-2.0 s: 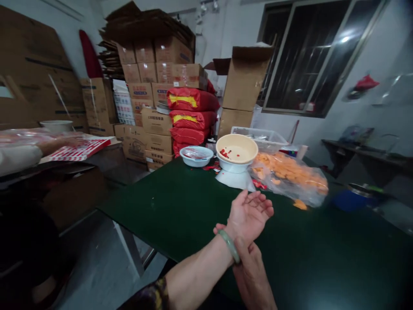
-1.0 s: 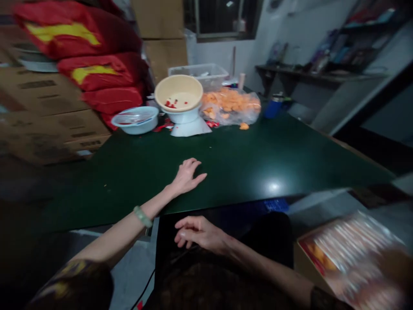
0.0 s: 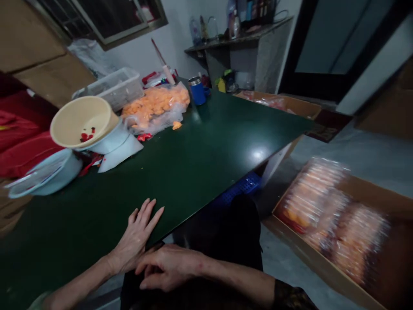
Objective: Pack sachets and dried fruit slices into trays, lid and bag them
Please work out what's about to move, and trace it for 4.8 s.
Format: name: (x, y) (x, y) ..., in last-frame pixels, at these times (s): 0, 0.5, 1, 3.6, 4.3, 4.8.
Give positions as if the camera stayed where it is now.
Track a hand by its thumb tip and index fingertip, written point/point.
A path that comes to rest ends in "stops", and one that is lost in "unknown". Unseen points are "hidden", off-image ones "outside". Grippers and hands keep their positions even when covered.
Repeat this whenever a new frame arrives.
stack of clear plastic trays: hidden hidden hidden (3, 140) (165, 126) (185, 156)
left hand: (157, 238)/(163, 209) (169, 231)/(174, 215) (87, 212)/(99, 202) outside (167, 165)/(143, 143) (182, 152)/(170, 145)
right hand: (141, 292)/(134, 277) (106, 212)/(101, 212) (110, 180)/(109, 178) (113, 186)/(109, 180) (173, 104)/(173, 122) (173, 138)/(182, 140)

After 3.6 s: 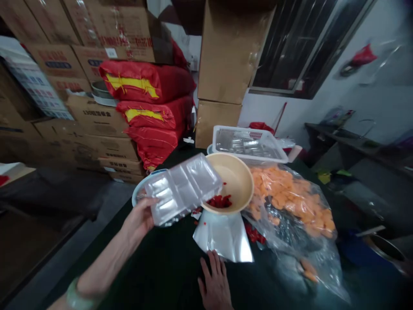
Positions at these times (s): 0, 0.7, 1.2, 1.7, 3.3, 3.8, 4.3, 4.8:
stack of clear plastic trays: (183, 189) outside outside outside outside outside hidden hidden
right hand: (200, 276)/(200, 258) outside outside outside unknown

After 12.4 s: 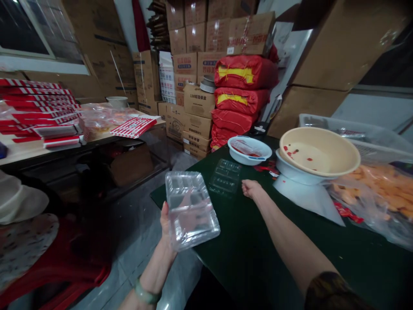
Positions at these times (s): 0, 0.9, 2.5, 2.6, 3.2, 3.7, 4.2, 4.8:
stack of clear plastic trays: (192, 209) (209, 217) hidden (144, 227) (131, 227) (202, 244) (218, 247) (217, 246)
clear plastic tray: (226, 177) (216, 169) stops
clear plastic tray: hidden (228, 224) (244, 186) stops
clear plastic tray: hidden hidden (203, 241) (205, 224) (181, 213) stops
left hand: (167, 202)/(195, 189) (205, 215)/(218, 208) unknown
right hand: (240, 174)/(239, 177) (229, 219)/(232, 229) (206, 244)/(208, 254) (218, 230)/(225, 235) (201, 197)/(197, 200) (187, 260)/(198, 263) (207, 258)/(219, 256) (214, 250)/(216, 260)

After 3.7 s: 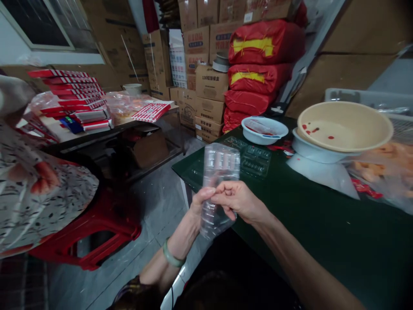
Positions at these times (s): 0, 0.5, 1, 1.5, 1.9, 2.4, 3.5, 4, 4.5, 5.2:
stack of clear plastic trays: (219, 189) (232, 193) (232, 192) (188, 175) (231, 184) (277, 202) (269, 191) (298, 213) (235, 202) (321, 249)
clear plastic tray: hidden hidden hidden hidden hidden hidden hidden hidden (277, 220) (271, 200)
left hand: (214, 189)/(235, 189) (226, 186)/(240, 205) (231, 189)/(237, 184) (173, 174)/(193, 159) (226, 184)/(236, 168) (272, 190)/(286, 206) (269, 181)/(271, 175) (311, 214)/(296, 190) (223, 192)/(243, 178) (313, 229)/(327, 229)
right hand: (208, 197)/(216, 202) (224, 197)/(233, 199) (229, 194)/(231, 200) (251, 197)/(258, 199) (261, 189)/(265, 193) (273, 201)/(280, 211) (308, 173)/(307, 181) (303, 216)/(307, 229) (300, 229)/(314, 241) (318, 253)/(327, 268)

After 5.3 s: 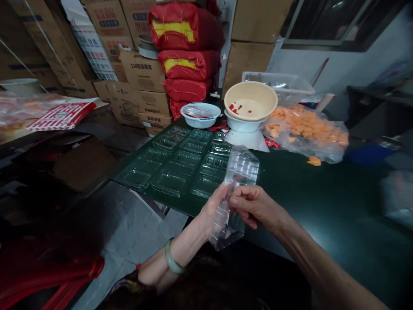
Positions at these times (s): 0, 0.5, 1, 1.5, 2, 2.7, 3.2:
stack of clear plastic trays: (234, 198) (239, 191) (254, 174) (288, 186) (344, 220) (284, 210) (248, 182)
clear plastic tray: hidden hidden (224, 178) (260, 191) (243, 196) stops
left hand: (222, 183)/(243, 179) (229, 176)/(253, 188) (223, 167)/(226, 159) (278, 186)/(269, 173) (302, 204)/(289, 182) (284, 180)/(297, 187) (250, 163)/(249, 149)
right hand: (230, 199)/(238, 208) (236, 189)/(245, 201) (273, 169)/(274, 179) (302, 182)/(302, 191) (370, 220)/(371, 233) (287, 199)/(290, 210) (318, 165)/(316, 173)

